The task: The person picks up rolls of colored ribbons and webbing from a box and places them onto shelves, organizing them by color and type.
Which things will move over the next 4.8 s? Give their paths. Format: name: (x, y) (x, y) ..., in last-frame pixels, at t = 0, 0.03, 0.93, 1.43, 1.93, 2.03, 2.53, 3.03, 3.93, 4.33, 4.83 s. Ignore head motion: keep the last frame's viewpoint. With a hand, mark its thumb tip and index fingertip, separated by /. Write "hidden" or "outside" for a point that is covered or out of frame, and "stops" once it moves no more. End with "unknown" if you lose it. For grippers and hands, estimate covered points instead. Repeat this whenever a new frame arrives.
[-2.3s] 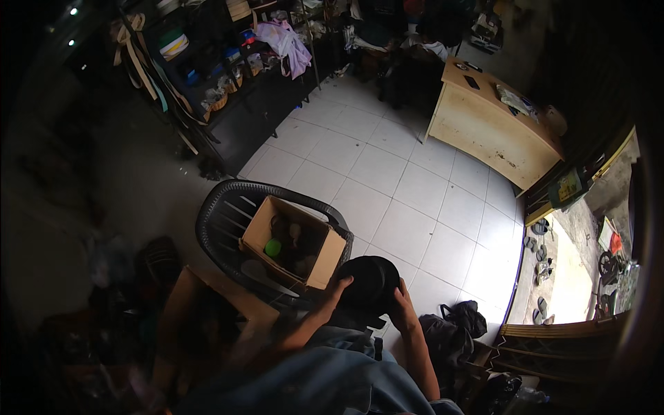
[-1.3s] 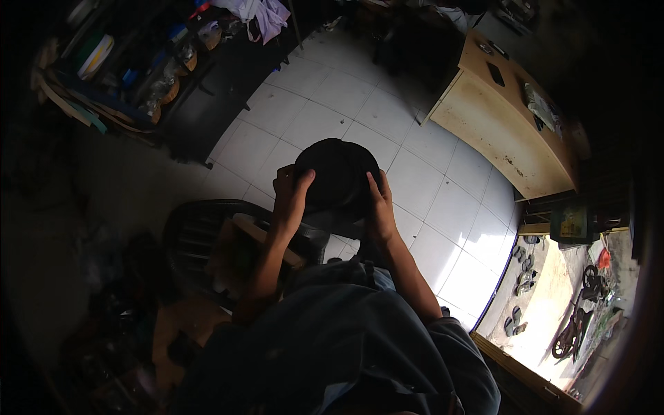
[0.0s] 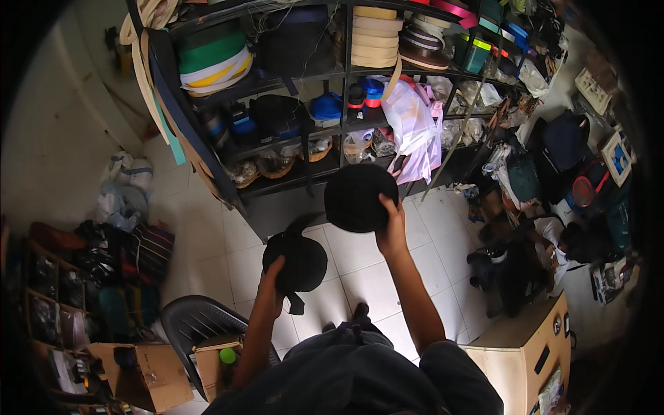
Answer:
black webbing roll: (360, 197) (359, 183) (314, 24) (331, 22) (324, 18) (324, 17) (326, 17) (329, 17) hidden hidden hidden
black webbing roll with loose end: (296, 261) (295, 255) (306, 175) (302, 179) (305, 180) (303, 178) (304, 177) (306, 182) (301, 192) (334, 115) (394, 41)
left hand: (279, 256)/(286, 249) (279, 249)/(286, 242) (295, 161)/(297, 168) (288, 166)/(295, 173) (291, 166)/(298, 174) (289, 165)/(297, 172) (289, 164)/(298, 171) (290, 169)/(299, 176) (289, 176)/(297, 182) (318, 96)/(329, 105) (382, 24)/(391, 36)
right hand: (383, 193)/(382, 185) (382, 180)/(379, 173) (338, 18)/(331, 18) (350, 18)/(346, 16) (343, 3)/(334, 10) (335, 6)/(335, 12) (312, 18)/(340, 10) (316, 14)/(335, 10) (311, 41)/(323, 28) (360, 135)/(362, 93) (402, 56)/(412, 37)

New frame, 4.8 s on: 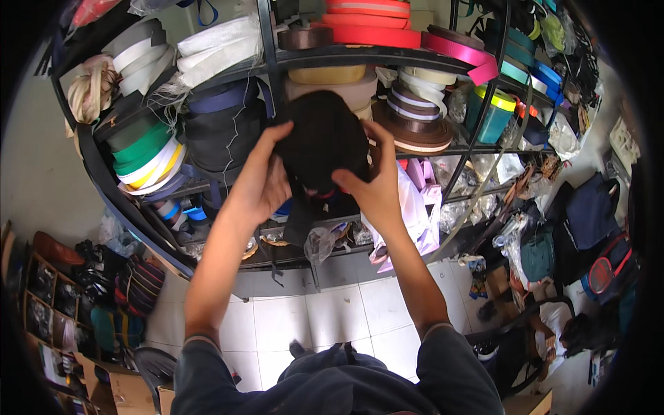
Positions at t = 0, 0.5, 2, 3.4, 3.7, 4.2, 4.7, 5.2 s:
black webbing roll with loose end: (322, 140) (313, 7) (304, 13) hidden hidden hidden hidden hidden
left hand: (286, 120)/(317, 131) outside (263, 154)/(260, 147) outside outside outside outside outside
right hand: (328, 174)/(362, 123) (332, 10)/outside (346, 153)/(350, 129) outside outside outside outside outside/(198, 408)

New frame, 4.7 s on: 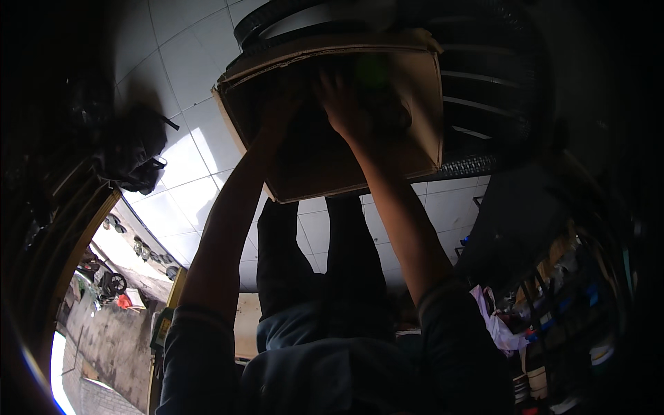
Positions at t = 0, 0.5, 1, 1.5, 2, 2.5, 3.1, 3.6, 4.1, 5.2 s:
dark brown webbing roll: hidden (352, 103) (360, 131) (341, 152) (326, 135) (332, 139) (330, 138) (345, 149) (374, 145) (410, 258)
beige webbing roll: (278, 94) (278, 94) (278, 94) (278, 94) (278, 94) (278, 94) (278, 94) (278, 94) hidden (338, 273)
left hand: (302, 101)/(302, 82) (302, 98)/(303, 84) (298, 114)/(299, 96) (349, 168)/(344, 133) (326, 125)/(313, 103) (340, 142)/(326, 111) (342, 142)/(322, 123) (337, 128)/(341, 123) (297, 93)/(289, 73) (330, 270)/(336, 223)
right hand: (328, 102)/(316, 80) (337, 111)/(348, 86) (351, 152)/(369, 117) (359, 155)/(378, 121) (353, 124)/(345, 111) (358, 117)/(348, 116) (356, 123)/(355, 107) (359, 139)/(364, 119) (389, 132)/(386, 125) (379, 296)/(439, 238)

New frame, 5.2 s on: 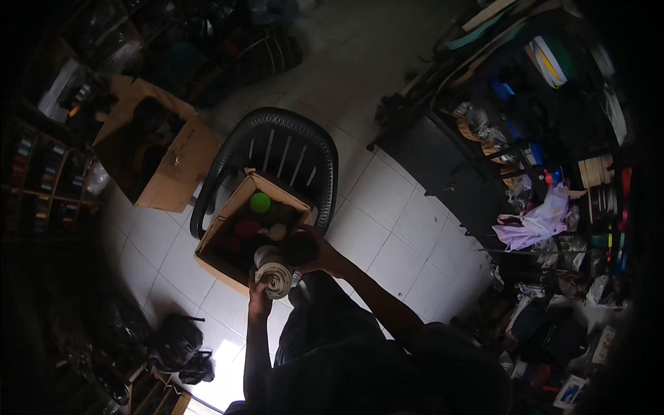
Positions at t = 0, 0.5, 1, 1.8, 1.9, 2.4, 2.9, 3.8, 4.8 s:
dark brown webbing roll: (300, 247) (403, 276) (518, 274) hidden hidden hidden hidden hidden hidden
beige webbing roll: (274, 279) (334, 290) (462, 272) (532, 225) (535, 225) (537, 221) (559, 203) (561, 207) (545, 203)
light grey webbing roll: (269, 257) (346, 271) (478, 258) (543, 215) (547, 215) (547, 210) (569, 193) (595, 204) hidden
left hand: (268, 279)/(265, 264) (334, 295)/(337, 280) (471, 272)/(469, 259) (541, 222)/(534, 212) (546, 221)/(537, 209) (550, 216)/(539, 206) (568, 201)/(560, 187) (568, 198)/(564, 196) (552, 195)/(549, 195)
right hand: (300, 274)/(297, 226) (410, 287)/(410, 266) (522, 282)/(525, 269) unknown

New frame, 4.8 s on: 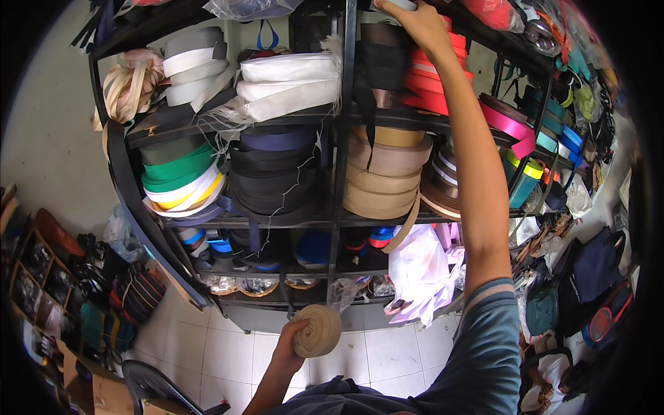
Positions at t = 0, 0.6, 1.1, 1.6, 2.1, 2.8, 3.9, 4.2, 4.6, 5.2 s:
dark brown webbing roll: (382, 35) (382, 35) (382, 35) (382, 35) (396, 37) (389, 8) (362, 13) (351, 16) (383, 17) (413, 21)
beige webbing roll: (315, 330) (321, 331) (323, 284) (405, 214) (440, 94) (425, 40) (424, 38) (387, 33) (396, 33) (403, 34)
light grey webbing roll: (394, 4) (390, 18) (393, 18) (396, 17) (393, 18) outside (387, 6) (343, 2) hidden hidden
left hand: (303, 322)/(315, 315) (309, 322)/(320, 315) (297, 282)/(309, 265) (378, 200)/(362, 157) (412, 42)/outside (401, 12)/outside (403, 5)/outside (377, 8)/outside outside (410, 5)/outside
right hand: (379, 8)/(412, 5) (375, 12)/(414, 1) (341, 304)/(339, 246) (404, 238)/(430, 186) (438, 101)/(465, 83) (414, 41)/(444, 36) (415, 38)/(443, 31) (384, 32)/(415, 15) (372, 40)/(407, 24) (388, 26)/(410, 12)

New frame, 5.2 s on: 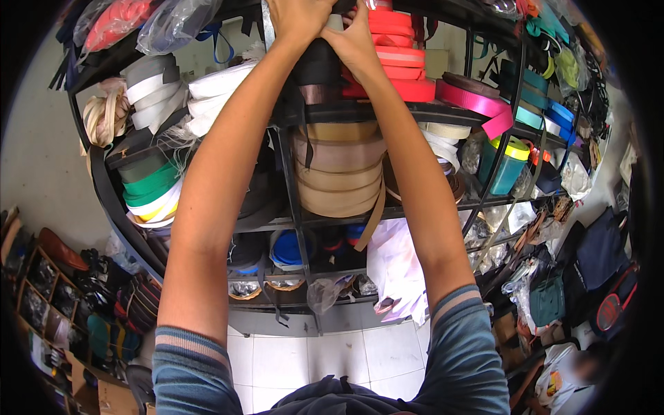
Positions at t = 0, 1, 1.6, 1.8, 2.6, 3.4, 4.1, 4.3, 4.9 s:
dark brown webbing roll: (337, 6) (311, 7) (303, 12) (305, 11) (311, 7) (311, 7) (311, 7) (311, 7) hidden
beige webbing roll: (332, 23) (311, 27) (304, 26) (301, 28) (314, 27) (314, 27) (314, 27) (314, 27) hidden
light grey webbing roll: hidden (245, 25) (235, 53) (237, 58) (349, 95) (452, 93) stops
left hand: outside (269, 26)/(227, 24) (261, 54)/(219, 52) (262, 60)/(226, 55) (367, 100)/(338, 82) (464, 103)/(450, 78) (459, 98)/(444, 83) (454, 95)/(445, 73) (397, 294)/(389, 263)
right hand: (310, 18)/outside (305, 7)/outside (306, 4)/outside (303, 5)/outside (411, 74)/(419, 65) (478, 99)/(488, 83) (479, 99)/(490, 84) (479, 97)/(491, 83) (416, 215)/(417, 213)

